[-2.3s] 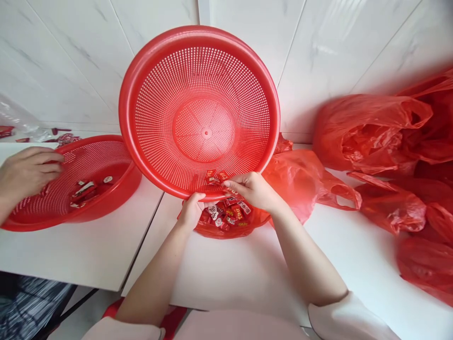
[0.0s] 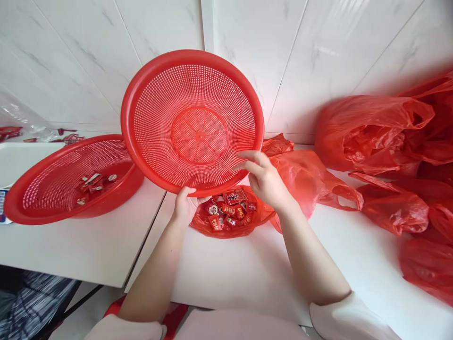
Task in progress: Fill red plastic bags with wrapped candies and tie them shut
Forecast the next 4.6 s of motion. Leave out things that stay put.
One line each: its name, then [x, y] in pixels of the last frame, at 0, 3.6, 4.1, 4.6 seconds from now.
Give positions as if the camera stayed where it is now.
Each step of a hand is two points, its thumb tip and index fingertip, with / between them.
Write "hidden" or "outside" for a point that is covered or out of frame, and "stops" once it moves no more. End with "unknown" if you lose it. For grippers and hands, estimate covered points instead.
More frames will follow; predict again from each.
red plastic colander: [193, 124] [36, 209] stops
red plastic bag of candies: [229, 212] [228, 213] [255, 237] [238, 235]
left hand: [196, 188]/[201, 183] [182, 197]/[181, 199] [234, 206]/[231, 145] [246, 175]/[250, 198]

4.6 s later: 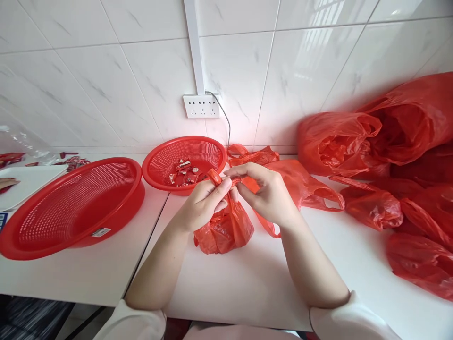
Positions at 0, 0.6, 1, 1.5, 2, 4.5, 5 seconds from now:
red plastic bag of candies: [223, 225] [217, 215] [220, 223] [221, 217] [235, 199] outside outside
red plastic bag: [294, 187] [294, 187] [294, 187] [294, 187] [294, 187] [277, 203] [266, 211]
left hand: [229, 179]/[235, 198] [214, 174]/[220, 194] [223, 184]/[233, 196] [205, 173]/[214, 186] [183, 165]/[192, 175] [251, 226]/[258, 228] [248, 211]/[254, 199]
right hand: [241, 183]/[227, 175] [243, 203]/[240, 195] [232, 181]/[223, 174] [248, 162]/[241, 182] [316, 139]/[303, 164] [275, 187]/[257, 185] [263, 208]/[259, 206]

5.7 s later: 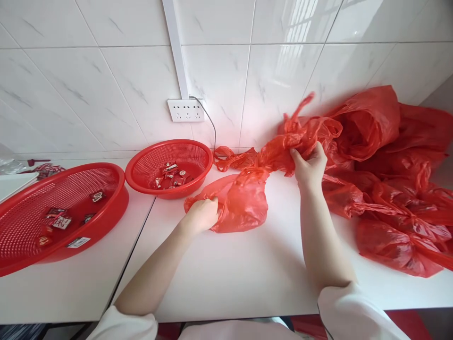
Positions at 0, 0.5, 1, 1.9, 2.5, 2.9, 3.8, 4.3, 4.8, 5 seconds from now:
red plastic colander: [168, 168] [168, 168] [168, 168] [168, 168] [168, 168] [168, 168] [169, 169] [176, 165] [192, 161] [199, 164]
red plastic bag: [235, 200] [227, 224] [222, 223] [227, 217] [220, 224] [216, 226] [231, 241] stops
crumpled red plastic bag: [287, 146] [302, 145] [304, 171] stops
red and gold candy packet: hidden hidden hidden hidden hidden hidden [166, 164] [186, 175] [197, 176] [204, 182]
left hand: [217, 211]/[217, 207] [211, 223]/[213, 209] [208, 216]/[215, 212] [195, 239]/[196, 213] [189, 241]/[212, 213] unknown
right hand: [294, 148]/[300, 142] [307, 147]/[335, 138] [235, 219]/[227, 220] [273, 208]/[261, 193] [247, 226]/[226, 201] [246, 233]/[230, 205] [237, 210]/[229, 195] [246, 206]/[241, 194] [221, 207]/[217, 201] [218, 210]/[212, 205]

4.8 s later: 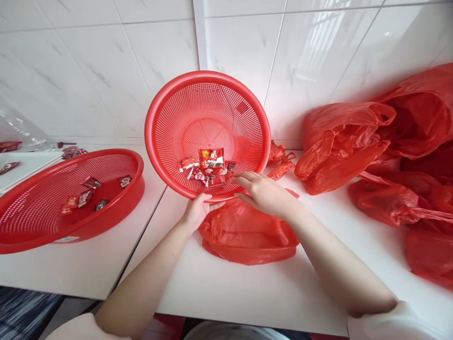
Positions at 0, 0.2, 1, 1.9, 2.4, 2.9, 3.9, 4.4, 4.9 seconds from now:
red plastic colander: [207, 137] [216, 140] [220, 142] [217, 141] [217, 140] [219, 140] [224, 139] [225, 139] [222, 137]
dark red candy packet: hidden hidden [240, 195] [235, 232] stops
red and gold candy packet: [211, 158] [219, 165] [228, 171] [225, 168] [222, 167] [230, 165] [250, 159] [253, 168] [252, 175]
left hand: [212, 194]/[219, 185] [218, 199]/[226, 191] [218, 199]/[227, 192] [215, 198]/[223, 193] [214, 199]/[223, 194] unknown
right hand: [238, 193]/[232, 186] [234, 196]/[226, 190] [242, 192]/[243, 195] unknown

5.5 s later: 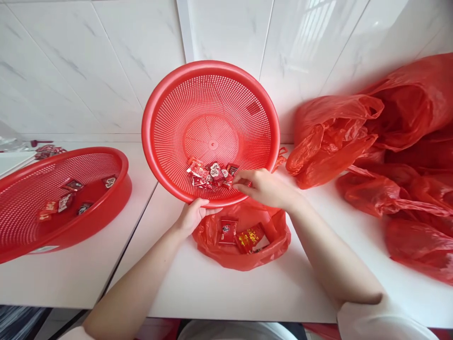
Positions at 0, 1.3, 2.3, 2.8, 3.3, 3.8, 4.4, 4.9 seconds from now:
red plastic colander: [211, 134] [194, 135] [206, 129] [220, 133] [216, 134] [232, 132] [226, 131] [219, 128]
red and white candy packet: [226, 179] [250, 214] [247, 209] stops
dark red candy with white print: hidden hidden [216, 173] [224, 174] [222, 176] [225, 178] [235, 231] [235, 231]
small dark wrapped candy: hidden [223, 163] [228, 167] [236, 172] [233, 173] hidden hidden [234, 173]
red candy with white edges: hidden [195, 174] [199, 172] [205, 175] [203, 175] [209, 178] stops
left hand: [210, 200]/[218, 196] [200, 191]/[209, 184] [205, 195]/[213, 188] [209, 200]/[217, 191] [210, 199]/[218, 191] [213, 204]/[221, 196] [212, 201]/[219, 190] [210, 199]/[218, 191]
right hand: [238, 187]/[234, 187] [249, 217]/[243, 211] [236, 191]/[227, 184] [222, 195]/[212, 184] [232, 192]/[232, 196] [229, 181]/[226, 170] [228, 190]/[222, 177] [233, 189]/[232, 192]

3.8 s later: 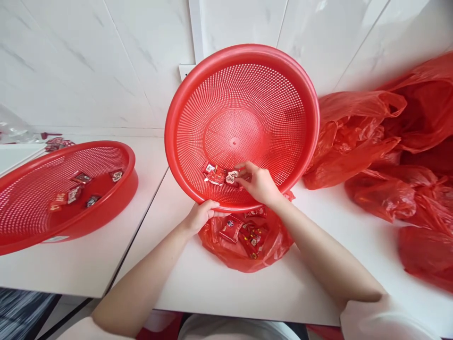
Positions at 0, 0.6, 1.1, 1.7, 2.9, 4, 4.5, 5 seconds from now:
red plastic colander: [241, 128] [235, 127] [228, 124] [231, 123] [228, 124] [243, 129] [236, 128] [236, 130]
dark red candy with white print: [232, 177] [242, 231] [242, 231] hidden hidden hidden hidden hidden
small dark wrapped candy: hidden hidden [242, 171] [245, 186] hidden hidden hidden hidden
red candy with white edges: [216, 176] [220, 177] [218, 175] [220, 176] [245, 190] [257, 220] hidden hidden
square red patterned candy: hidden hidden hidden hidden [222, 176] [233, 188] [245, 236] [245, 236]
slim red and white candy: [209, 168] [208, 170] [206, 169] [208, 171] [208, 172] [216, 181] [221, 181] [236, 189]
right hand: [237, 180]/[234, 168] [236, 189]/[230, 176] [241, 189]/[240, 191] [241, 193]/[233, 187] [242, 183]/[241, 188] [234, 194]/[225, 184] [240, 180]/[235, 190] [246, 192]/[234, 189]

